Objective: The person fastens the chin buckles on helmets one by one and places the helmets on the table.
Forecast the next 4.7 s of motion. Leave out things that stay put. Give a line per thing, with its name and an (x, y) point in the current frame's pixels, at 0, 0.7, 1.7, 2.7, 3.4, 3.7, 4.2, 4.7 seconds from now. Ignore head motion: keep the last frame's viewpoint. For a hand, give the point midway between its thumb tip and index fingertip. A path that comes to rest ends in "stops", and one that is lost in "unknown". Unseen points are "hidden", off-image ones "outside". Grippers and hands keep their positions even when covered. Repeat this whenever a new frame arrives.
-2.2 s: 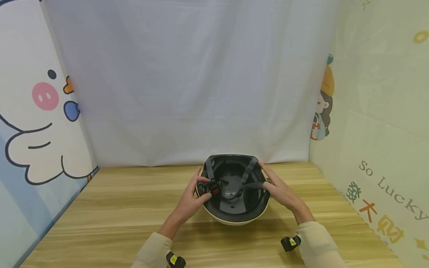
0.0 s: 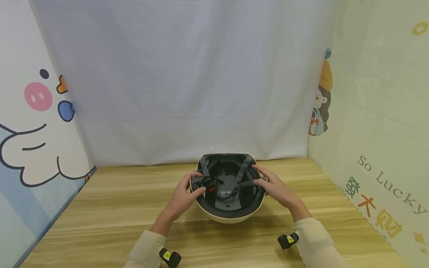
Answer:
left hand: (202, 179) (202, 178) (207, 175) (208, 176) (210, 178) (208, 178) (208, 179) (211, 182)
right hand: (249, 169) (247, 167) (231, 173) (218, 185) (219, 192) (218, 196) (221, 199) (224, 186)

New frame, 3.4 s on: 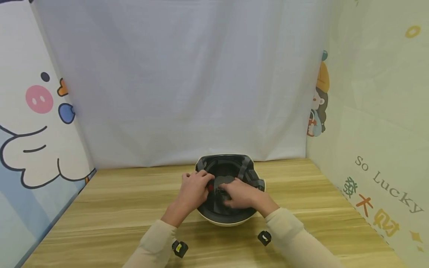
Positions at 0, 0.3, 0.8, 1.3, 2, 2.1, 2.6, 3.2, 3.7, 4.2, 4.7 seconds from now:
right hand: (218, 192) (217, 197) (220, 199) (222, 187) (218, 181) (219, 179) (218, 174) (216, 173) (217, 177) (216, 179) (214, 181)

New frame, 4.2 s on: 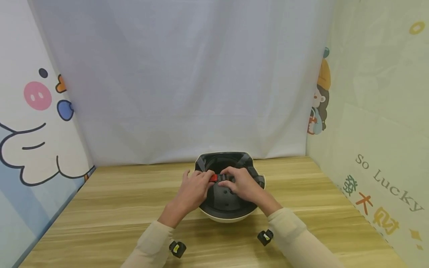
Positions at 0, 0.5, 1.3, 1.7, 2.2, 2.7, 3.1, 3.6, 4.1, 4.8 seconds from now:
left hand: (212, 177) (212, 180) (211, 177) (211, 177) (211, 177) (211, 177) (209, 176) (205, 172) (200, 170) (197, 170)
right hand: (216, 177) (214, 179) (214, 178) (218, 175) (229, 170) (235, 168) (237, 169) (238, 169) (242, 168) (243, 168)

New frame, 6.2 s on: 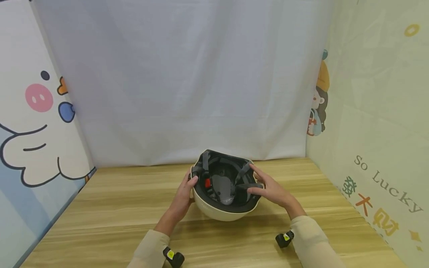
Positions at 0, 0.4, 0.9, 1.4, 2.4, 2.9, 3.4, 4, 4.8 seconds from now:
right hand: (245, 173) (245, 173) (245, 174) (243, 176) (243, 179) (243, 180) (241, 181) (241, 186) (241, 187)

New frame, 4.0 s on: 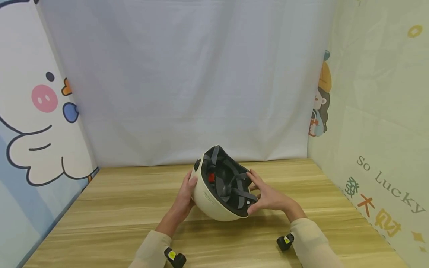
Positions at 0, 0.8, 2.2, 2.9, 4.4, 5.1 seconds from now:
right hand: (243, 186) (243, 187) (237, 194) (237, 195) (238, 196) (232, 169)

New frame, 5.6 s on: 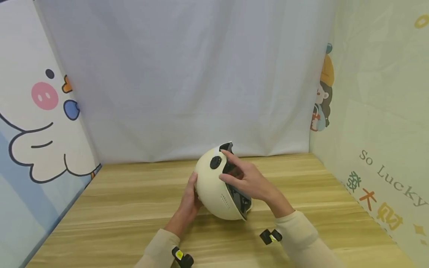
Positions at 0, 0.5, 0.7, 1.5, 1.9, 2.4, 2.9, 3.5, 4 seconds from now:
right hand: (219, 163) (216, 166) (217, 165) (227, 160) (231, 157) (234, 155) (234, 155) (231, 158) (235, 154)

